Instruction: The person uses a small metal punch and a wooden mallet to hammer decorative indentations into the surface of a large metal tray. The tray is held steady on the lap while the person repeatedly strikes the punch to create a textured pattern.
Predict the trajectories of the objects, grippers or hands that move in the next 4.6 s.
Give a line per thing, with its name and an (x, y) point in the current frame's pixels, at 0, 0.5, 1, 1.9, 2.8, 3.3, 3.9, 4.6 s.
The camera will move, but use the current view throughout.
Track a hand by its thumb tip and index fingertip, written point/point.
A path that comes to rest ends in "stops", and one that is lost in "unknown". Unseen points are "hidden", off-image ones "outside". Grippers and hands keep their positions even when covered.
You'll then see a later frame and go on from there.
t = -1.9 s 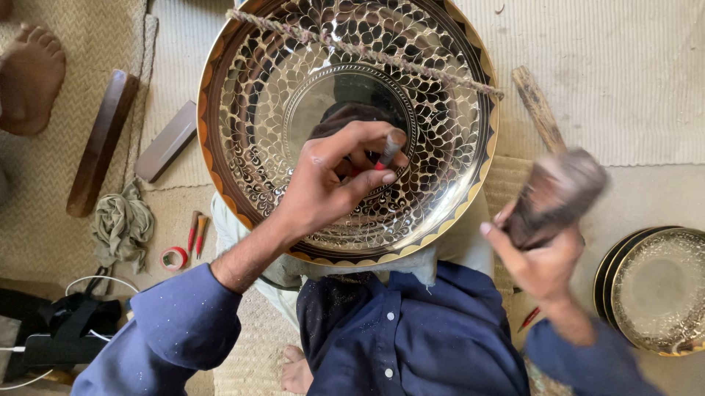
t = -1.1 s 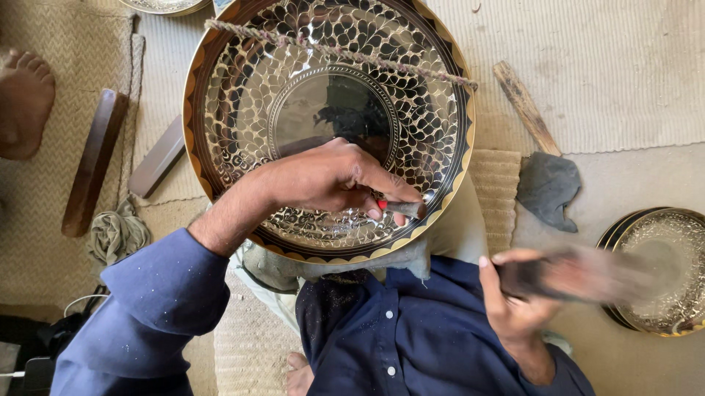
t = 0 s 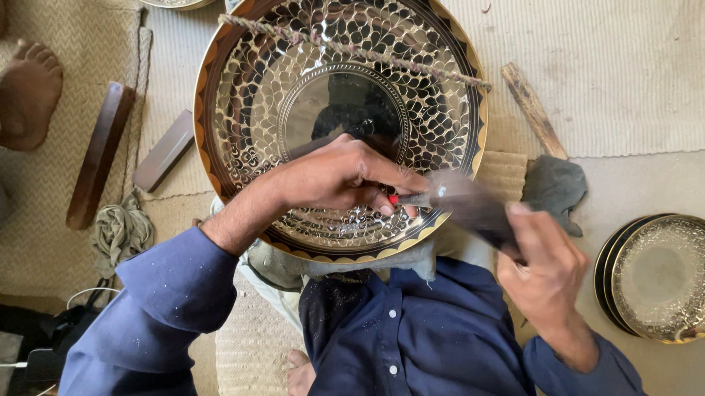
small metal punch with red tape: (411, 199) (412, 201) (413, 205) (432, 178) (444, 197) stops
dark wooden mallet bar: (490, 222) (539, 212) (494, 223) (520, 191) (541, 192) (589, 155) (598, 148) (557, 181)
left hand: (396, 212)/(436, 187) (395, 216)/(435, 190) (396, 214)/(437, 194) (430, 208)/(441, 163) (436, 219)/(455, 184) stops
right hand: (508, 245)/(514, 211) (510, 242)/(552, 191) (517, 244)/(522, 206) (484, 238)/(508, 219) (592, 230)/(578, 175) (578, 221)/(609, 132) (586, 205)/(624, 120) (587, 207)/(590, 149)

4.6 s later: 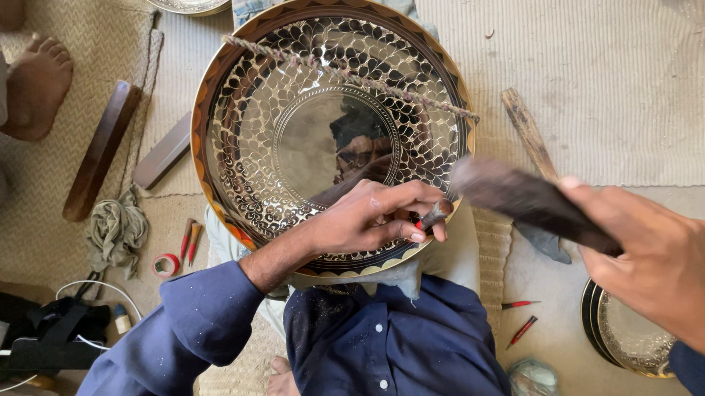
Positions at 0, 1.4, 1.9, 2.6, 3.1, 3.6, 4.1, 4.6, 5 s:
small metal punch with red tape: (432, 217) (418, 195) (418, 194) (415, 196) (413, 191) stops
dark wooden mallet bar: (545, 209) (504, 163) (522, 152) (520, 168) (592, 108) (535, 160) (521, 169) (525, 122) (526, 124)
left hand: (425, 238)/(447, 205) (418, 219)/(424, 177) (416, 219)/(422, 179) (414, 219)/(420, 178) (411, 212)/(417, 174) (412, 209)/(413, 172) (409, 210)/(416, 171) (408, 211)/(414, 176) (407, 213)/(410, 182)
right hand: (574, 237)/(579, 181) (533, 205)/(521, 124) (549, 196)/(537, 121) (559, 196)/(533, 133) (558, 191)/(600, 79) (561, 180)/(529, 114) (535, 186)/(503, 132) (537, 188)/(543, 88) (540, 192)/(547, 88)

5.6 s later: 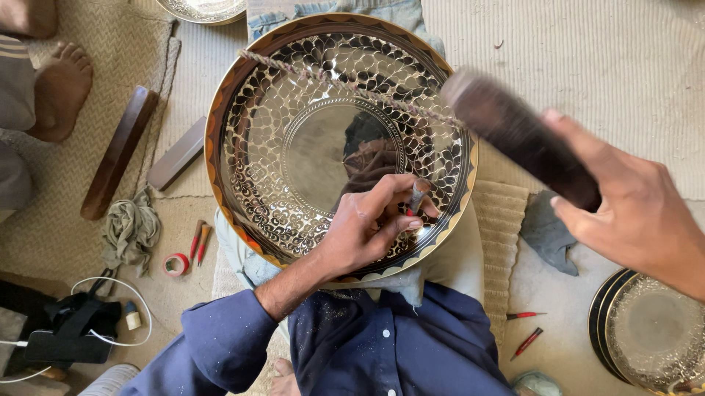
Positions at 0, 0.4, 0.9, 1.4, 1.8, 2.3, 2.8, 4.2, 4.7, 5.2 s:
dark wooden mallet bar: (531, 143) (569, 116) (525, 143) (509, 171) (508, 168) (524, 133) (521, 167) (520, 184) (512, 145) (531, 180)
right hand: (551, 197)/(539, 99) (562, 181)/(587, 91) (566, 168)/(567, 104) (538, 191)/(507, 135) (540, 185)/(513, 131) (544, 187)/(545, 96) (571, 187)/(519, 126) (536, 190)/(484, 154) (527, 200)/(533, 111) (560, 182)/(503, 146)

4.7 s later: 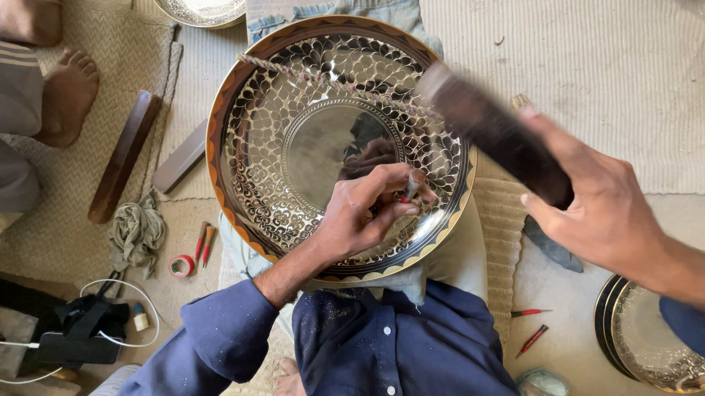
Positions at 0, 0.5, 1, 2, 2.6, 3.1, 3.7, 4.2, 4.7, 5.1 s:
small metal punch with red tape: (411, 188) (408, 194) (412, 186) (409, 181) (423, 192) (427, 190) (425, 190) (422, 190) (422, 187) (417, 175)
dark wooden mallet bar: (507, 141) (528, 175) (508, 143) (528, 196) (648, 250) (538, 157) (524, 147) (509, 178) (530, 159) (505, 167)
left hand: (411, 207)/(417, 173) (413, 208)/(420, 174) (414, 206)/(420, 173) (413, 198)/(416, 155) (418, 213)/(434, 177) (418, 209)/(433, 171) (419, 211)/(432, 172) (417, 207)/(433, 171) (419, 207)/(433, 169) (416, 197)/(421, 154)
right hand: (524, 195)/(526, 105) (558, 177)/(498, 142) (546, 182)/(526, 107) (474, 223)/(501, 198) (565, 234)/(663, 209) (536, 216)/(564, 153) (532, 206)/(553, 130) (527, 196)/(526, 133) (546, 199)/(556, 133) (544, 191)/(535, 139)

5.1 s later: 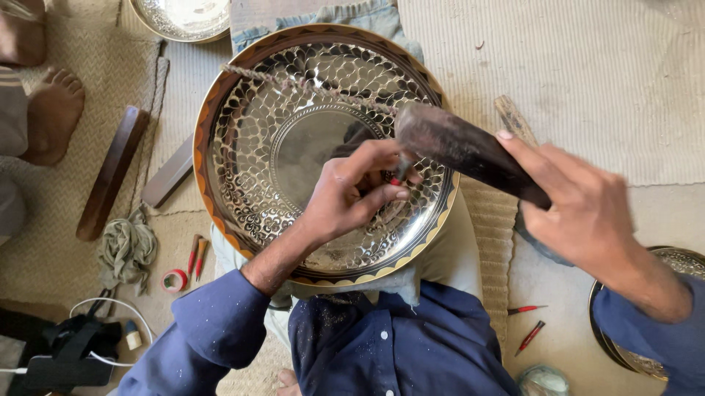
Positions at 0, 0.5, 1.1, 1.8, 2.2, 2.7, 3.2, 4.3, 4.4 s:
small metal punch with red tape: (401, 171) (412, 182) (412, 183) (409, 184) (403, 186) (408, 177) (400, 167) (429, 189) (426, 192)
dark wooden mallet bar: (485, 160) (506, 147) (503, 147) (503, 174) (524, 181) (506, 144) (522, 159) (563, 177) (536, 205)
left hand: (402, 192)/(403, 151) (408, 203)/(420, 162) (404, 201)/(416, 163) (401, 197)/(417, 163) (404, 196)/(418, 161) (401, 193)/(414, 156) (405, 187)/(417, 151) (418, 203)/(434, 168) (419, 203)/(435, 167)
right hand: (524, 181)/(510, 130) (514, 197)/(537, 132) (518, 196)/(531, 123) (535, 190)/(517, 133) (537, 192)/(525, 134) (523, 192)/(531, 122) (496, 209)/(536, 158) (558, 229)/(569, 172) (562, 226)/(561, 170)

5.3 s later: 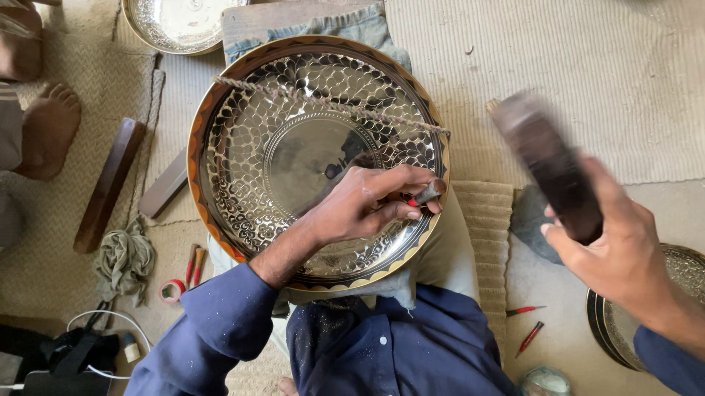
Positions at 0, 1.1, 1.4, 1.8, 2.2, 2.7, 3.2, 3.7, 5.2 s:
small metal punch with red tape: (425, 195) (425, 193) (424, 188) (422, 178) (423, 190) (426, 179) (424, 179) (425, 177) (445, 194)
dark wooden mallet bar: (551, 171) (526, 184) (527, 185) (519, 177) (518, 189) (566, 138) (523, 172) (561, 133) (647, 281)
left hand: (416, 211)/(436, 178) (414, 206)/(435, 177) (414, 204)/(431, 170) (419, 199)/(430, 162) (419, 203)/(437, 171) (420, 198)/(431, 161) (423, 198)/(430, 161) (421, 196)/(429, 160) (430, 209)/(464, 178)
right hand: (554, 225)/(560, 162) (554, 215)/(562, 143) (565, 213)/(569, 155) (547, 207)/(556, 152) (553, 200)/(565, 165) (543, 209)/(557, 134) (564, 202)/(538, 139) (553, 202)/(552, 129) (568, 263)/(699, 255)

